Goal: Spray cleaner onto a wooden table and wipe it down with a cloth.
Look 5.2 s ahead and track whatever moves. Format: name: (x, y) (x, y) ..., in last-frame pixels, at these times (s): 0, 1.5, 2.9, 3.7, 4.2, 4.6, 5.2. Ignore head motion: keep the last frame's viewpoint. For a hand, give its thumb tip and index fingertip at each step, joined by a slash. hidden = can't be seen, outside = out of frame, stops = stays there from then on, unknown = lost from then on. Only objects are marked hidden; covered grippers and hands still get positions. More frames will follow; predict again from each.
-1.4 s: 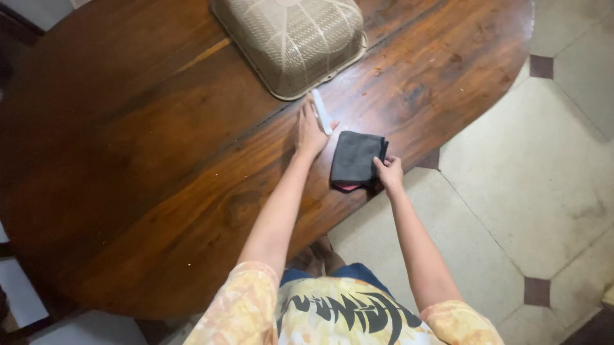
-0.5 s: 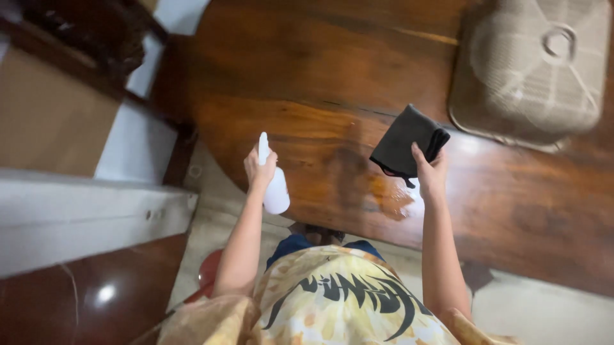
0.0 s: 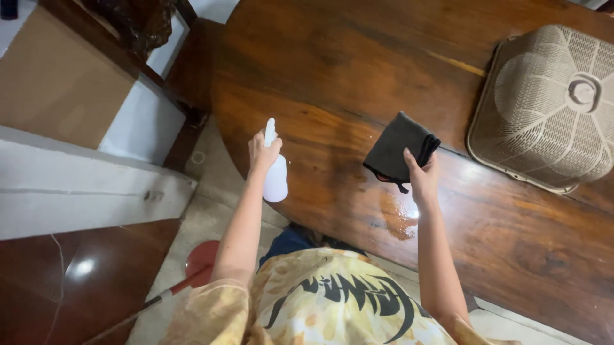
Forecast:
white spray bottle: (274, 171) (260, 104) (316, 128) (415, 145) stops
dark gray cloth: (399, 149) (348, 99) (396, 122) (423, 202) (339, 95) (316, 94) (264, 44)
left hand: (276, 139)/(275, 135) (271, 76)/(268, 74) (336, 116)/(333, 103) (416, 167)/(435, 125) (338, 94)/(339, 96) (280, 77)/(292, 85) (262, 53)/(261, 50)
right hand: (406, 151)/(411, 144) (353, 98)/(360, 94) (401, 123)/(406, 121) (443, 212)/(441, 207) (332, 115)/(336, 104) (347, 101)/(340, 105) (303, 77)/(309, 64)

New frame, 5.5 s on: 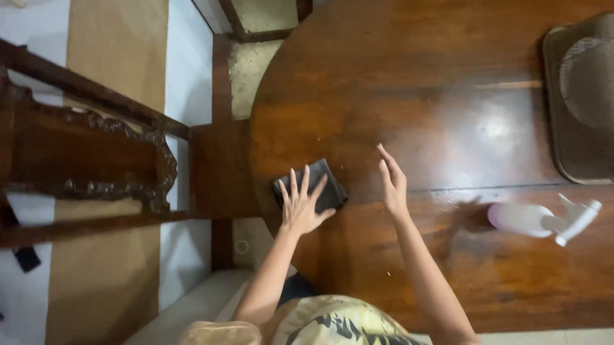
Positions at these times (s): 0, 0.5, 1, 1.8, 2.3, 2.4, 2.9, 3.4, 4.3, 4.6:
dark gray cloth: (310, 189) (313, 173) (300, 74) (315, 242) (282, 103) (286, 82) (293, 59) (345, 222) (329, 94) (319, 36)
left hand: (335, 211)/(321, 173) (327, 173)/(329, 154) (315, 68)/(307, 50) (333, 257)/(328, 226) (300, 113)/(290, 85) (305, 90)/(295, 62) (310, 63)/(303, 41) (358, 244)/(359, 212) (339, 115)/(346, 90) (331, 51)/(335, 26)
right hand: (381, 162)/(380, 146) (383, 143)/(381, 131) (389, 149)/(389, 133) (390, 178)/(386, 161) (351, 138)/(355, 120) (348, 133)/(353, 116) (373, 139)/(382, 122) (400, 192)/(410, 175) (376, 140)/(386, 124) (370, 114)/(382, 97)

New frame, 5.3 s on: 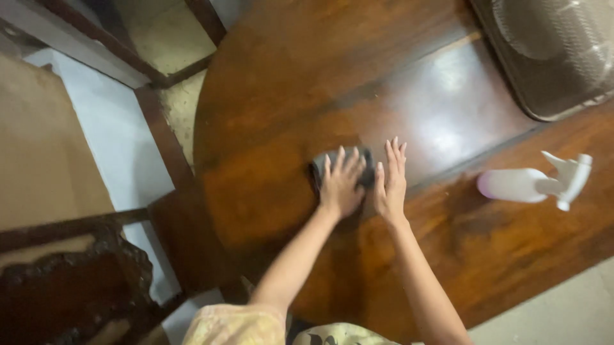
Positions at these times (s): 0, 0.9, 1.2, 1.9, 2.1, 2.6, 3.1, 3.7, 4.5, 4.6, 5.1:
white spray bottle: (529, 186) (529, 186) (529, 186) (529, 186) (529, 186) (529, 186) (529, 186) (529, 186) (529, 186) (529, 186) (497, 158)
dark gray cloth: (342, 171) (304, 94) (267, 30) (347, 114) (380, 179) (382, 182) (327, 27) (321, 22) (412, 191) (411, 191) (414, 162)
left hand: (362, 192)/(363, 159) (323, 107)/(316, 80) (286, 35)/(276, 11) (362, 134)/(363, 104) (403, 197)/(404, 171) (403, 203)/(409, 173) (343, 39)/(338, 13) (336, 32)/(330, 8) (426, 209)/(429, 182) (429, 209)/(430, 183) (433, 177)/(433, 148)
right hand: (379, 165)/(388, 142) (358, 141)/(364, 120) (341, 107)/(348, 85) (394, 146)/(406, 125) (410, 165)/(423, 144) (422, 164)/(432, 141) (398, 99)/(409, 75) (415, 113)/(432, 91) (518, 177)/(567, 154) (516, 188)/(591, 146) (488, 141)/(498, 124)

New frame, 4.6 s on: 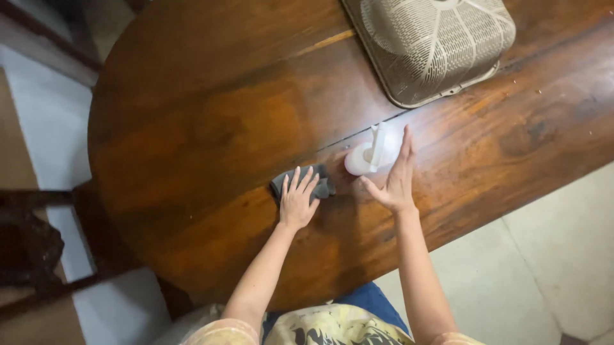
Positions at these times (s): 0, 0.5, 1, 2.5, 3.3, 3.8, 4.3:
white spray bottle: (366, 156) (361, 150) (355, 95) (422, 148) (456, 170) (394, 174) (398, 183)
dark gray cloth: (301, 184) (307, 157) (279, 23) (347, 89) (395, 165) (249, 196) (292, 178)
left hand: (318, 202)/(317, 176) (326, 172)/(323, 145) (296, 32)/(291, 8) (364, 97)/(361, 74) (424, 168)/(403, 148) (259, 196)/(235, 185) (306, 175)/(283, 164)
right hand: (363, 175)/(408, 135) (355, 136)/(362, 120) (357, 82)/(360, 70) (425, 123)/(425, 114) (460, 144)/(457, 134) (391, 145)/(386, 135) (392, 152)/(386, 139)

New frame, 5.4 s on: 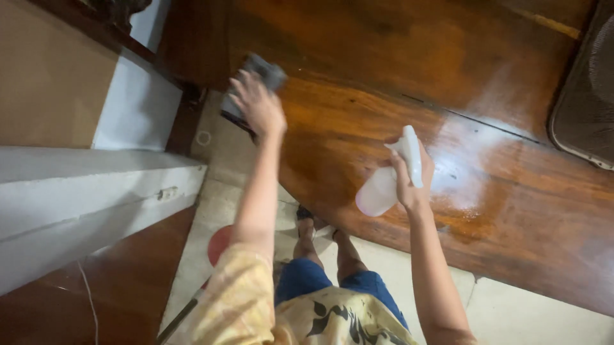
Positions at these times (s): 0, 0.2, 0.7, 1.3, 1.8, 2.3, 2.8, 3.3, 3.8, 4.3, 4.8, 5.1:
white spray bottle: (388, 179) (406, 190) (421, 198) (481, 266) (548, 329) (558, 303) (579, 321) (563, 257) (451, 207) (519, 225) (557, 240) (457, 197)
dark gray cloth: (252, 92) (357, 159) (292, 69) (347, 198) (502, 247) (319, 154) (529, 233) (462, 162) (242, 140) (409, 157) (503, 188) (387, 147)
left hand: (269, 92)/(249, 72) (392, 175)/(369, 140) (301, 85)/(296, 57) (369, 206)/(355, 183) (507, 270)/(523, 246) (331, 158)/(317, 139) (531, 253)/(543, 229) (463, 183)/(477, 160) (252, 145)/(232, 129) (427, 169)/(422, 142) (507, 201)/(524, 186) (402, 162)/(402, 139)
right hand: (394, 154)/(393, 144) (415, 161)/(417, 147) (443, 168)/(447, 153) (505, 243)/(506, 227) (584, 315)/(586, 305) (595, 288)/(591, 273) outside (602, 235)/(600, 224) (457, 179)/(455, 165) (539, 196)/(536, 186) (591, 215)/(593, 205) (461, 168)/(460, 151)

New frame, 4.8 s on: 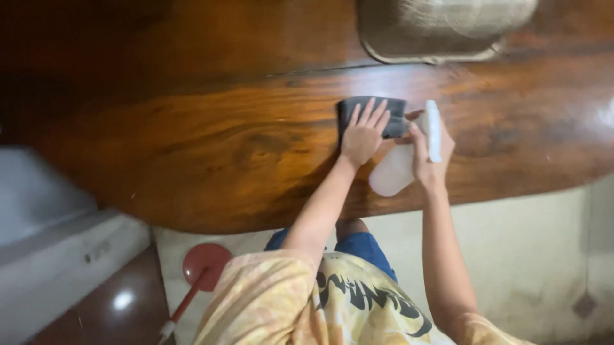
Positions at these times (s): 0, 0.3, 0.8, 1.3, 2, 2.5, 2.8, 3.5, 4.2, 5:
white spray bottle: (401, 161) (280, 166) (192, 216) (303, 184) (490, 199) (417, 173) (300, 187) (163, 231) (336, 202) (501, 249)
dark gray cloth: (371, 120) (243, 131) (129, 226) (210, 157) (432, 108) (372, 117) (237, 143) (113, 243) (246, 153) (469, 172)
left hand: (380, 132)/(387, 110) (264, 139)/(251, 118) (145, 227)/(120, 226) (231, 153)/(211, 136) (449, 122)/(455, 95) (376, 128)/(386, 107) (245, 152)/(243, 132) (111, 243)/(95, 252) (270, 158)/(257, 138) (473, 192)/(499, 175)
right hand: (417, 125)/(419, 112) (265, 137)/(260, 120) (153, 201)/(148, 193) (289, 153)/(286, 142) (521, 171)/(530, 157) (430, 135)/(428, 124) (295, 153)/(291, 138) (126, 209)/(124, 199) (338, 170)/(340, 161) (533, 225)/(533, 214)

